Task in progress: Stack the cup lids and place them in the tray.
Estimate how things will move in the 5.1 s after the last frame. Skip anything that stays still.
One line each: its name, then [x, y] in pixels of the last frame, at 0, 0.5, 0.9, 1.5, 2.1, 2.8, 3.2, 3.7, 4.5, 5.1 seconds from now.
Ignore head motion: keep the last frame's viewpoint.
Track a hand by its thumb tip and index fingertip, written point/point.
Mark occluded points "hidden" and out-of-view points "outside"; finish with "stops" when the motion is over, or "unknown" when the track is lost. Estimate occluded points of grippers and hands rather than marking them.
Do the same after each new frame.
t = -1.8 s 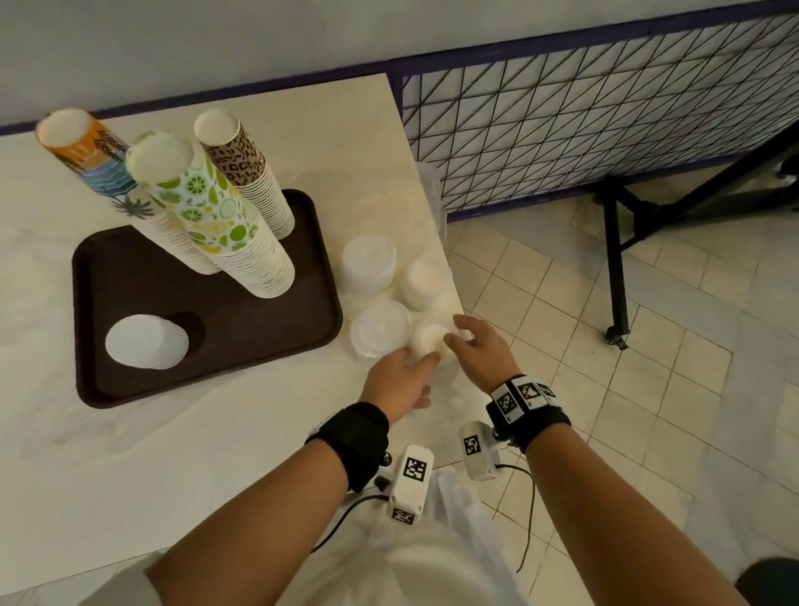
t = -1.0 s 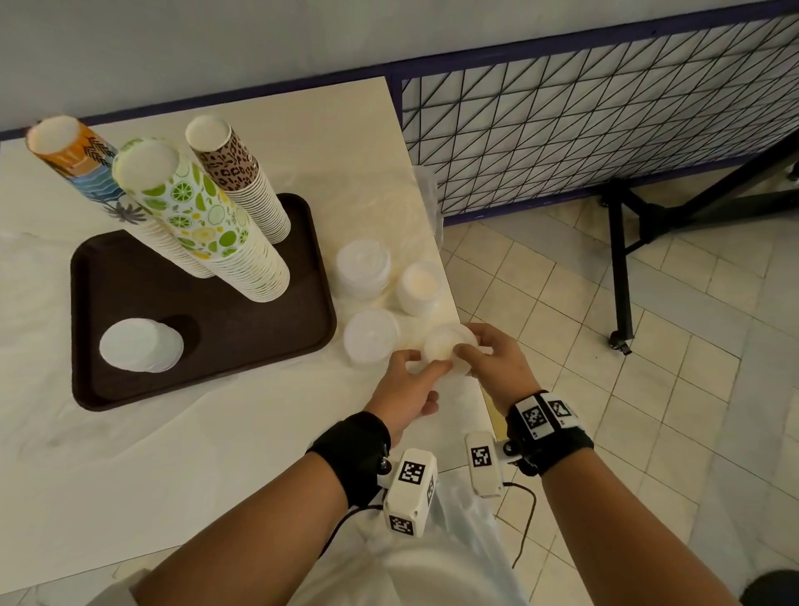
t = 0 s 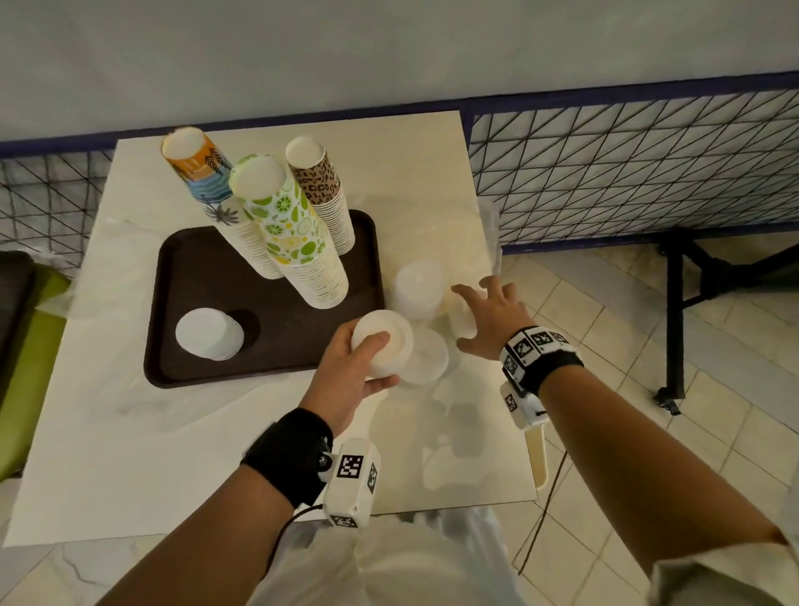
medium white lid stack: [382, 342] [363, 350] [315, 343] [281, 333] [265, 338] hidden hidden hidden hidden hidden
medium white lid stack: [463, 317] [454, 322] [471, 315] [395, 351] [273, 343] [250, 338] [261, 334] [268, 329] [245, 331] [242, 330]
left hand: [382, 334]/[376, 320] [362, 343]/[356, 330] [316, 336]/[306, 326] [280, 327]/[258, 326] [241, 333]/[264, 334] [235, 339]/[254, 322] [246, 328]/[256, 320] [254, 324]/[264, 322] [232, 327]/[239, 324] [229, 326]/[236, 326]
right hand: [456, 346]/[458, 287] [445, 343]/[453, 303] [455, 337]/[466, 296] [383, 379]/[386, 321] [269, 371]/[264, 318] [239, 364]/[243, 300] [276, 328]/[281, 293] [276, 328]/[288, 313] [244, 326]/[260, 324] [240, 322]/[258, 321]

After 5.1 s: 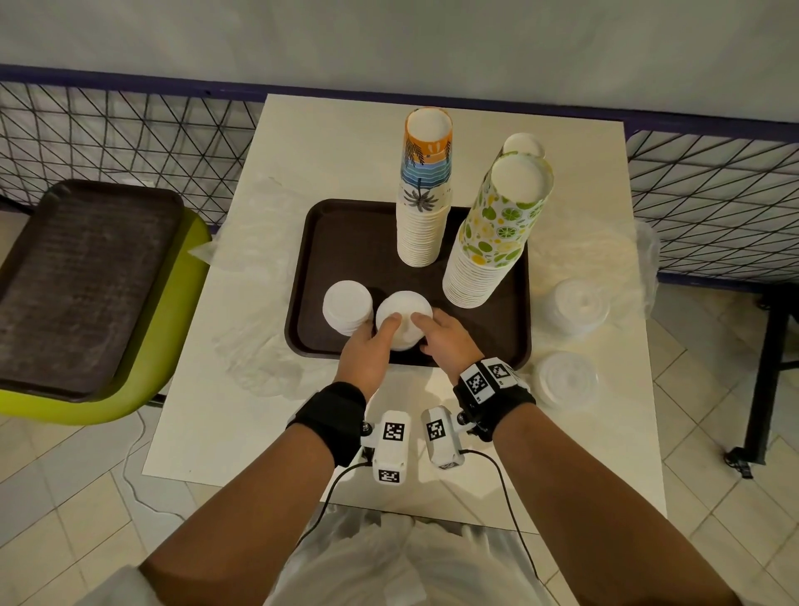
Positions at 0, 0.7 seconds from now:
left hand: [395, 313]/[387, 311] [407, 342]/[382, 325]
right hand: [411, 311]/[410, 310] [467, 334]/[465, 327]

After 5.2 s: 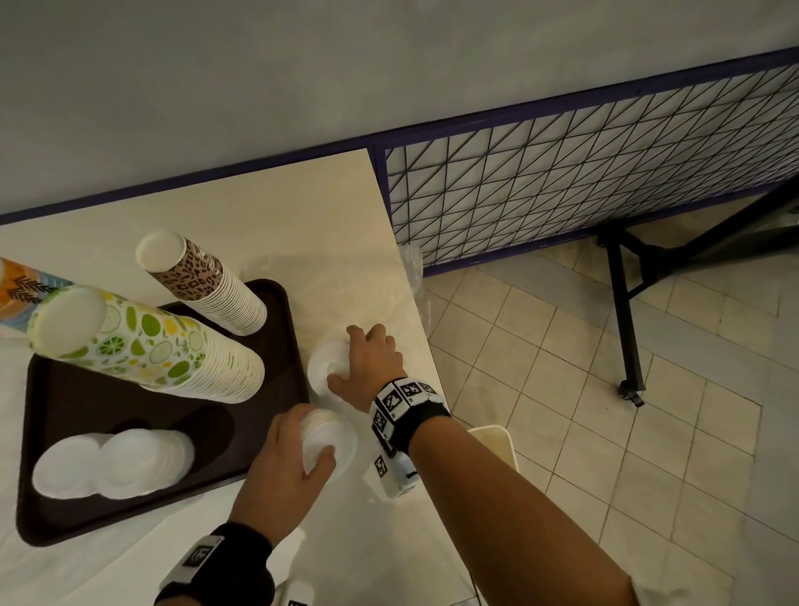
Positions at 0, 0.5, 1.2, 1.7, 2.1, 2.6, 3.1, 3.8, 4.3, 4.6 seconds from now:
large translucent lid stack: [327, 441] [318, 439] [312, 441] [294, 439] [276, 450] [245, 465] [236, 446] [241, 428] stops
large translucent lid stack: [331, 367] [334, 374] [353, 386] [335, 425] hidden hidden hidden hidden hidden hidden
left hand: [330, 451]/[313, 411] [322, 445]/[303, 406] [312, 448]/[292, 408] [288, 449]/[274, 408] [263, 458]/[250, 432] [217, 479]/[203, 441] [193, 467]/[205, 437] [217, 451]/[203, 423] [215, 454]/[204, 419] [220, 452]/[196, 414]
right hand: [331, 374]/[353, 332] [330, 387]/[349, 333] [349, 384]/[361, 352] [329, 423]/[304, 398] [245, 442]/[255, 427] [202, 463]/[228, 430] [209, 448]/[248, 408] [219, 428]/[246, 399] [220, 423]/[240, 406] [225, 417]/[241, 402]

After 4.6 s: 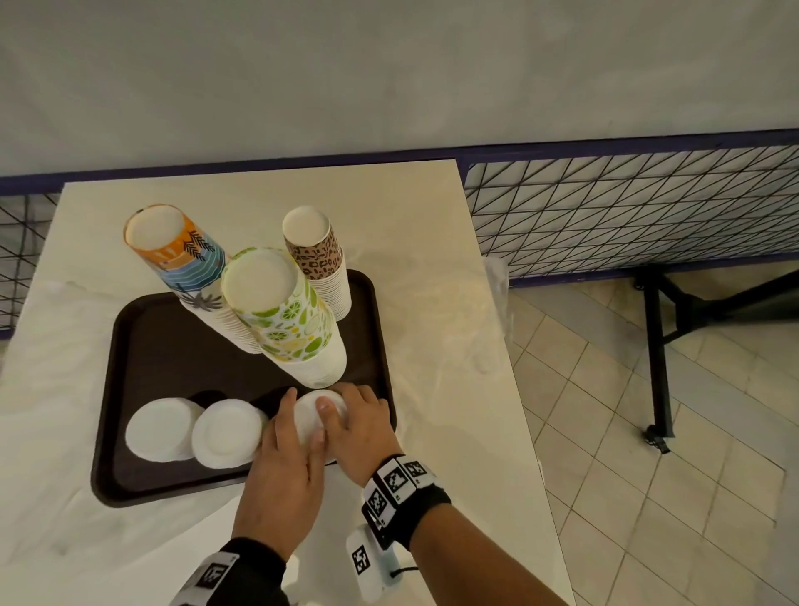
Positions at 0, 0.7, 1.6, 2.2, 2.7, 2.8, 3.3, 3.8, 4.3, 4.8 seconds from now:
medium white lid stack: [230, 434] [230, 434] [229, 435] [238, 423] [229, 427] [220, 431] [220, 424] [235, 416] [218, 417] [233, 418]
small white lid stack: [161, 430] [161, 430] [161, 430] [161, 430] [161, 430] [163, 430] [173, 429] [177, 427] [168, 431] [161, 430]
left hand: [319, 436]/[294, 394] [336, 452]/[294, 396] [239, 475]/[220, 391] [252, 451]/[236, 384] [252, 462]/[223, 378] [233, 472]/[200, 381] [184, 462]/[187, 391] [191, 454]/[181, 392] [191, 459]/[172, 385] [24, 385]/outside
right hand: [323, 401]/[331, 389] [327, 394]/[333, 384] [296, 477]/[310, 421] [296, 452]/[308, 409] [288, 458]/[311, 409] [265, 470]/[283, 426] [196, 456]/[190, 398] [218, 446]/[206, 398] [185, 454]/[190, 385] [221, 391]/[261, 342]

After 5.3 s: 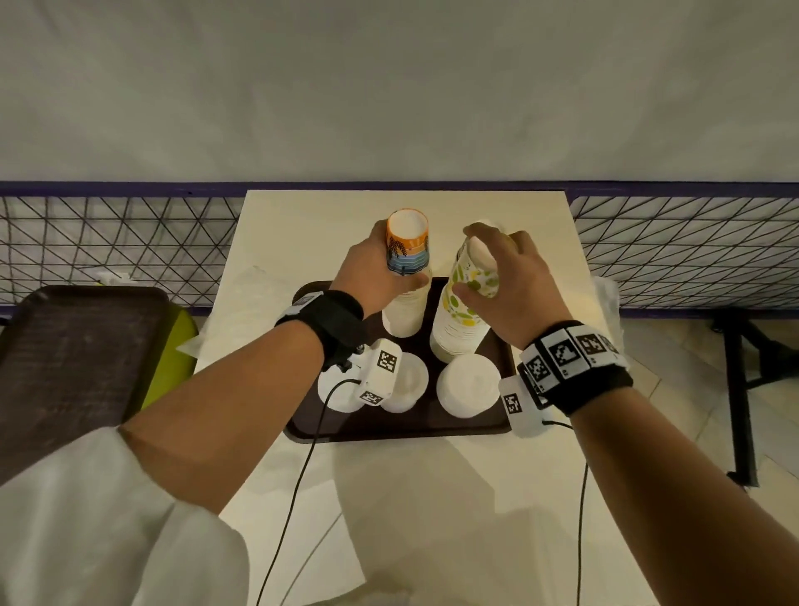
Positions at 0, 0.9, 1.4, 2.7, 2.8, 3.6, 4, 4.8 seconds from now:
beach-print paper cup stack: [406, 271] [395, 295] [397, 298] [398, 293] [401, 292] [398, 299] [396, 296] [390, 281]
leopard-print paper cup stack: [477, 240] [479, 232] [435, 253] [439, 240] [443, 239] [424, 239] [356, 276] [318, 303]
citrus-print paper cup stack: [467, 297] [480, 283] stops
left hand: [427, 279]/[398, 226] [408, 307]/[391, 251] [408, 315]/[388, 255] [436, 220]/[468, 218] [434, 227]/[466, 227] [409, 249]/[439, 234] [340, 266]/[371, 241] [305, 290]/[328, 254]
right hand: [459, 289]/[469, 228] [487, 226]/[477, 218] [439, 231]/[432, 218] [402, 312]/[392, 270] [399, 307]/[395, 263] [405, 303]/[389, 261] [402, 299]/[387, 257] [402, 276]/[380, 224]

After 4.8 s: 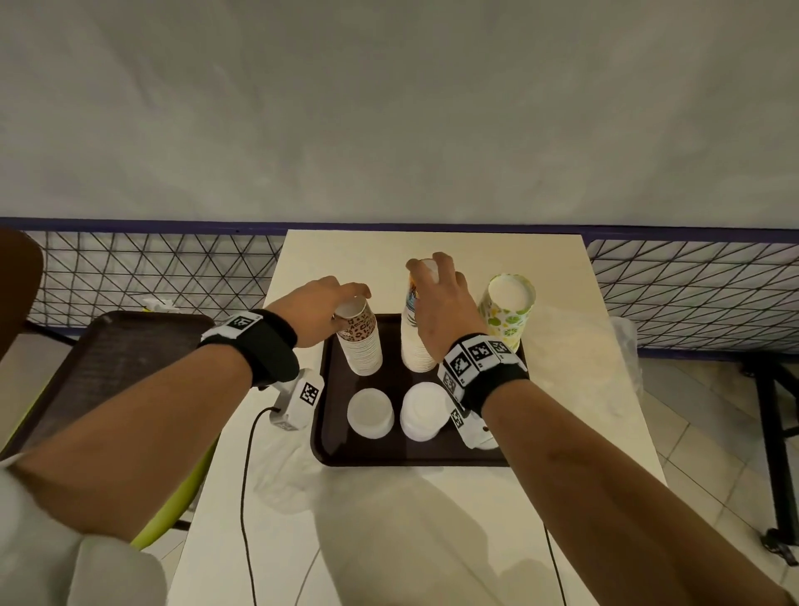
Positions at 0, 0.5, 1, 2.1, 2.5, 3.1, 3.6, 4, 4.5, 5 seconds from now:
large translucent lid stack: [490, 416] [490, 416] [490, 416] [490, 416] [490, 416] [487, 413] [499, 394] stops
leopard-print paper cup stack: [358, 335] [421, 328] stops
citrus-print paper cup stack: [506, 316] [506, 316] [493, 327] [501, 307] stops
left hand: [343, 323]/[364, 291] [394, 308]/[394, 223] [434, 314]/[448, 263] [439, 309]/[429, 227] [456, 435]/[440, 368] [437, 439]/[440, 383] [446, 436]/[448, 376] [451, 437]/[436, 371] [445, 445]/[419, 396] [436, 429]/[411, 399]
right hand: [431, 312]/[413, 267] [502, 294]/[507, 246] [492, 324]/[505, 259] [508, 315]/[550, 239] [502, 423]/[531, 374] [473, 440]/[477, 385] [476, 426]/[491, 364] [483, 418]/[494, 370] [482, 416]/[495, 370] [484, 401]/[494, 366]

